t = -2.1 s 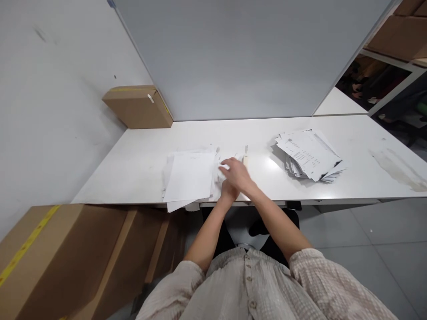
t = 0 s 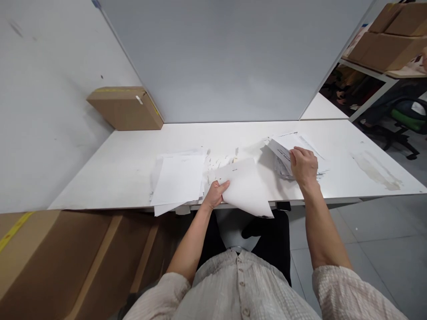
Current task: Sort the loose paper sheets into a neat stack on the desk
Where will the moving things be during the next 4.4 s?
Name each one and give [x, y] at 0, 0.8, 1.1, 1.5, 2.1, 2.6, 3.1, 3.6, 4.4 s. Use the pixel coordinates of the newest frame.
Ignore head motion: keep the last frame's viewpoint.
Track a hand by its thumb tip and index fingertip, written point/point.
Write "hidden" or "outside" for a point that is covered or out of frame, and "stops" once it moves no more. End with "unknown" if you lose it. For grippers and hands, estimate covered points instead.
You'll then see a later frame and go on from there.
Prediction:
white sheet with small print mark: [246, 187] [229, 200] hidden hidden hidden hidden hidden hidden hidden
white sheet with black edge smudge: [283, 155] [244, 185] [241, 183] [247, 167] [245, 168] [245, 168] [248, 183] [262, 205] [255, 199]
left hand: [230, 181]/[233, 178] [227, 177]/[233, 177] [229, 178]/[234, 176] [227, 169]/[227, 165] [225, 171]/[228, 175] [228, 175]/[228, 177] [234, 183]/[233, 183] [225, 176]/[225, 170] [225, 178]/[233, 169]
right hand: [291, 153]/[289, 154] [261, 177]/[260, 180] [257, 180]/[256, 176] [265, 168]/[263, 167] [258, 171]/[255, 165] [257, 175]/[254, 170] [261, 183]/[259, 181] [270, 203]/[266, 198] [265, 196]/[262, 190]

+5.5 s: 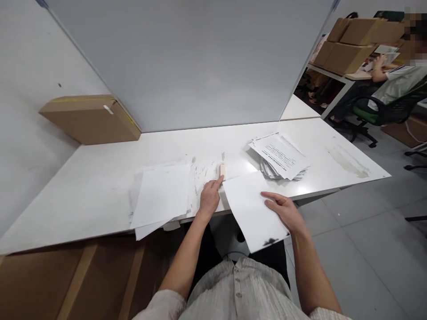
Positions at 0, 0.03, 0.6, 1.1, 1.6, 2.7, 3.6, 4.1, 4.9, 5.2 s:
white sheet with black edge smudge: [254, 210] [255, 212] [205, 202] [163, 195] stops
printed certificate sheet: [280, 155] [280, 155] [280, 155] [280, 155] [277, 153] [277, 154] [232, 191] stops

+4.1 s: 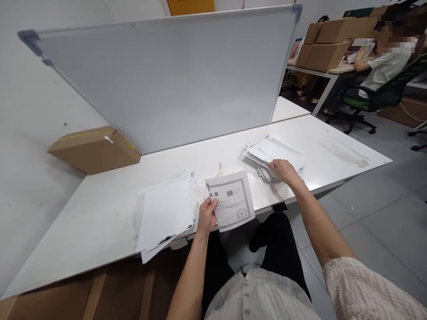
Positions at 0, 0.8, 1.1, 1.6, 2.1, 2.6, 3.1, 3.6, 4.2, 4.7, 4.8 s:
printed certificate sheet: [231, 200] [230, 199] [229, 200] [218, 214] hidden hidden hidden hidden hidden hidden hidden
white sheet with small header: [276, 153] [271, 158] [270, 152] [234, 198] [232, 201] [230, 195] [229, 187] [248, 215] [249, 216] [249, 213] [249, 212]
left hand: [217, 199]/[218, 194] [216, 198]/[217, 194] [216, 198]/[217, 193] [214, 197]/[218, 196] [213, 199]/[220, 203] [217, 200]/[219, 195] [217, 198]/[218, 193] [233, 214]/[235, 219] [219, 196]/[220, 187] [217, 199]/[224, 187] [217, 200]/[224, 188]
right hand: [271, 164]/[271, 170] [277, 164]/[275, 167] [295, 162]/[293, 162] [252, 191]/[252, 193] [249, 192]/[249, 194] [248, 191]/[247, 183] [247, 188]/[246, 187] [259, 203]/[259, 204] [257, 209]/[256, 208] [256, 204]/[256, 204] [256, 204]/[256, 203]

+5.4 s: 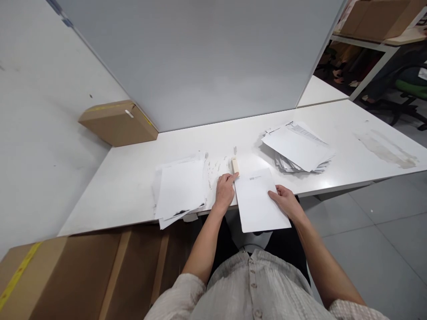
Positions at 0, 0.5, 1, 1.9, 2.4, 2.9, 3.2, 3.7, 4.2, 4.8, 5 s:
white sheet with small header: [261, 200] [259, 198] [179, 188] stops
sheet with lines of text: [297, 148] [297, 148] [297, 148] [289, 142] [251, 177] [245, 181] [247, 184] [246, 182] [235, 193] hidden hidden
white sheet with faint writing: hidden hidden hidden hidden [301, 147] [301, 147] [299, 145] [289, 144] [265, 185] [245, 182] [243, 183]
right hand: [268, 192]/[268, 191] [267, 185]/[264, 179] [214, 168]/[214, 164] [290, 150]/[289, 153] [269, 180]/[267, 182] [269, 164]/[266, 166] [281, 155]/[281, 153] [292, 148]/[290, 153] [287, 162]/[284, 167] [262, 174]/[265, 180] [259, 175]/[263, 178]

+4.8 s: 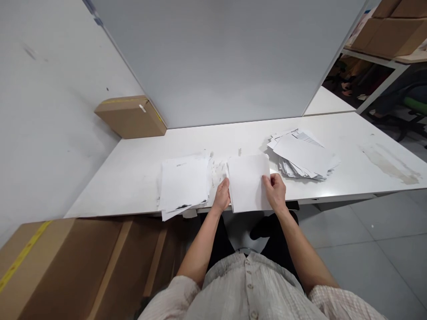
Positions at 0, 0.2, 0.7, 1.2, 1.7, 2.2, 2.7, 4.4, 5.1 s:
white sheet with faint writing: [249, 182] [247, 182] [245, 181] [244, 177] [255, 212] [263, 206] [261, 200] [183, 177] hidden
left hand: [229, 179]/[236, 178] [236, 181]/[237, 175] [233, 180]/[232, 172] [231, 178]/[231, 172] [232, 184]/[233, 187] [232, 179]/[233, 174] [233, 180]/[240, 171] [235, 181]/[238, 177] [233, 182]/[240, 172]
right hand: [265, 176]/[268, 182] [263, 177]/[266, 181] [261, 176]/[261, 173] [261, 176]/[259, 174] [266, 202]/[267, 204] [274, 203]/[275, 205] [272, 197]/[274, 201] [222, 168]/[223, 166] [292, 155]/[289, 161]

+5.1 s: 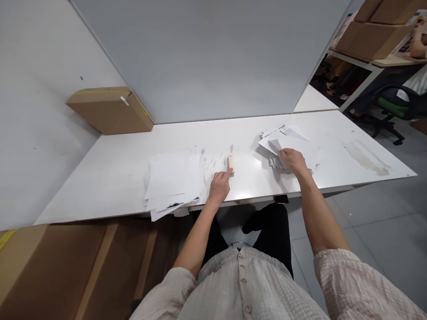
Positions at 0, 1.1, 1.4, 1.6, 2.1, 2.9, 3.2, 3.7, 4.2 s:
sheet with printed table: [286, 147] [240, 185] [239, 185] [241, 185] [228, 198] hidden hidden hidden hidden
white sheet with dark printed stripe: hidden [293, 143] [293, 143] [282, 143] [249, 179] [246, 165] [238, 171] [238, 173] [252, 207]
left hand: [225, 178]/[232, 168] [229, 180]/[231, 175] [228, 180]/[230, 174] [228, 179]/[230, 172] [224, 174]/[230, 174] [226, 171]/[228, 164] [225, 176]/[225, 170] [225, 176]/[227, 171] [230, 184]/[228, 190]
right hand: [282, 150]/[279, 157] [277, 150]/[281, 148] [282, 151]/[282, 152] [290, 145]/[287, 146] [265, 169]/[267, 175] [262, 167]/[263, 167] [254, 173]/[253, 172] [257, 180]/[256, 179] [261, 204]/[260, 204]

